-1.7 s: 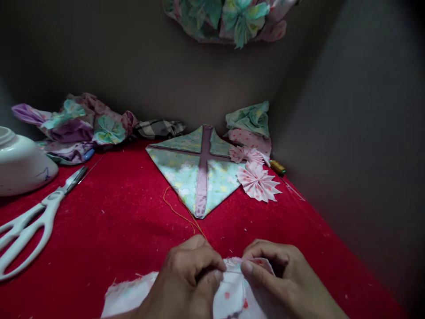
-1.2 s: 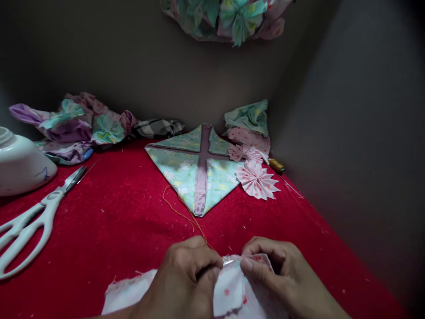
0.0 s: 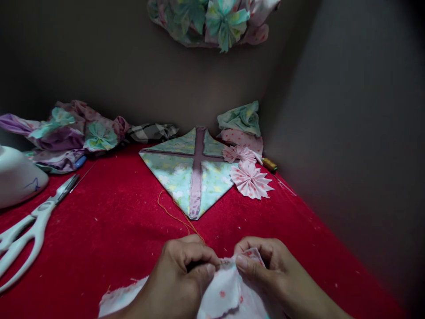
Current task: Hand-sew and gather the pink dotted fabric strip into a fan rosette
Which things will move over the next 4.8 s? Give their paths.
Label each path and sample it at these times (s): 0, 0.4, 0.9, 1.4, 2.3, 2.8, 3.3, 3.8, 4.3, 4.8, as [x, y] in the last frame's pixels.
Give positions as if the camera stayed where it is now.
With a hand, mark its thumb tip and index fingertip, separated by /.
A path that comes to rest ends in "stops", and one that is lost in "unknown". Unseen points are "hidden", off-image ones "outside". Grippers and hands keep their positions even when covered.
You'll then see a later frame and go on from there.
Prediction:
pink dotted fabric strip: [220, 295] [223, 298] [225, 308] [184, 301] [228, 298] [226, 296] [226, 293] [224, 292] [224, 292] [225, 286]
needle with orange thread: [222, 262] [224, 263] [228, 260] [174, 176] [218, 245] [229, 263] [229, 264] [226, 264] stops
left hand: [214, 268]/[225, 283] [216, 269]/[232, 270] [224, 255]/[229, 274] [175, 179]/[174, 190] [220, 230]/[220, 233] [222, 270]/[234, 278] [217, 274]/[229, 294] [213, 273]/[227, 286] [211, 276]/[223, 298] [213, 275]/[225, 294]
right hand: [231, 255]/[240, 272] [224, 263]/[232, 274] [222, 265]/[232, 275] [226, 252]/[243, 266] [230, 257]/[237, 269] [237, 275]/[237, 271] [236, 261]/[242, 274] [233, 255]/[243, 276] stops

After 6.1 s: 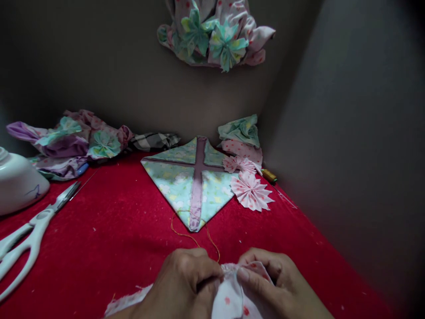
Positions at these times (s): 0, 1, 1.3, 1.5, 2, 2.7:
pink dotted fabric strip: [226, 300] [226, 304] [227, 307] [228, 308] stops
left hand: [214, 280]/[225, 303] [223, 276]/[238, 286] [224, 280]/[238, 296] [225, 280]/[238, 295] [227, 279]/[235, 304] [225, 282]/[232, 292]
right hand: [234, 270]/[243, 286] [237, 272]/[242, 295] [237, 275]/[241, 286] [240, 273]/[244, 287] [242, 272]/[246, 289] [241, 274]/[241, 289]

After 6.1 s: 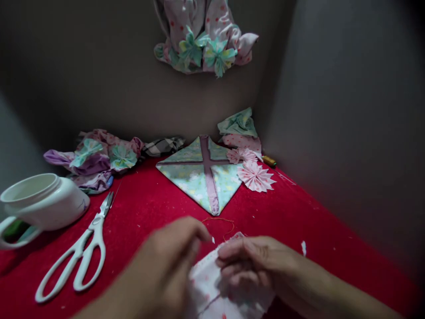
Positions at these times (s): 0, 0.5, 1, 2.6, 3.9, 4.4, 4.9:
pink dotted fabric strip: [212, 288] [207, 272] [217, 276] [223, 256] [213, 263] [213, 265] [234, 257]
needle with orange thread: [210, 239] hidden hidden hidden [129, 165] [177, 199] [220, 229]
right hand: [237, 241]/[224, 260] [234, 228]/[237, 246] [231, 235]/[241, 254] [236, 224]/[247, 239] [239, 234]/[240, 244] [239, 233]/[239, 242] [243, 232]/[236, 232]

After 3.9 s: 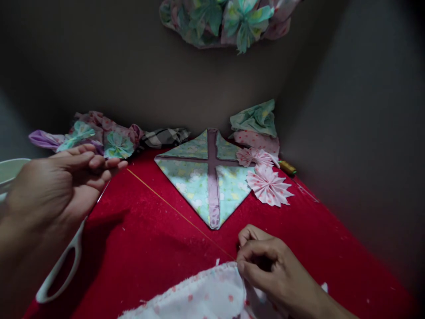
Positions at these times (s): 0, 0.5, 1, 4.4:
pink dotted fabric strip: [203, 298] [203, 296] [232, 292] [203, 279]
white scissors: [70, 253] [70, 253] [70, 253] [109, 225]
needle with orange thread: [110, 159] [168, 207] [217, 247] [218, 275]
right hand: [241, 262]/[241, 278] [241, 259]/[240, 271] [246, 259]/[237, 256] [244, 265]/[246, 274]

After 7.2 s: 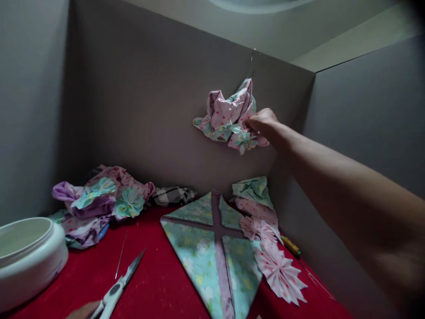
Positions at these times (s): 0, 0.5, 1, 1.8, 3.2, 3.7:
right hand: [258, 109]/[252, 115] [293, 138]/[287, 135] outside outside outside outside

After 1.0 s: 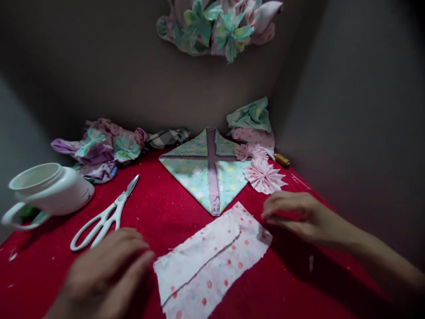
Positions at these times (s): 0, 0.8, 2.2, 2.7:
pink dotted fabric strip: [209, 261] [232, 272] [216, 270] [222, 266]
left hand: [159, 266]/[162, 261] [185, 255]/[185, 268] [178, 266]/[170, 227] [217, 279]/[208, 233]
right hand: [269, 214]/[264, 218] [244, 216]/[247, 229] [244, 239]/[245, 209] [227, 257]/[224, 221]

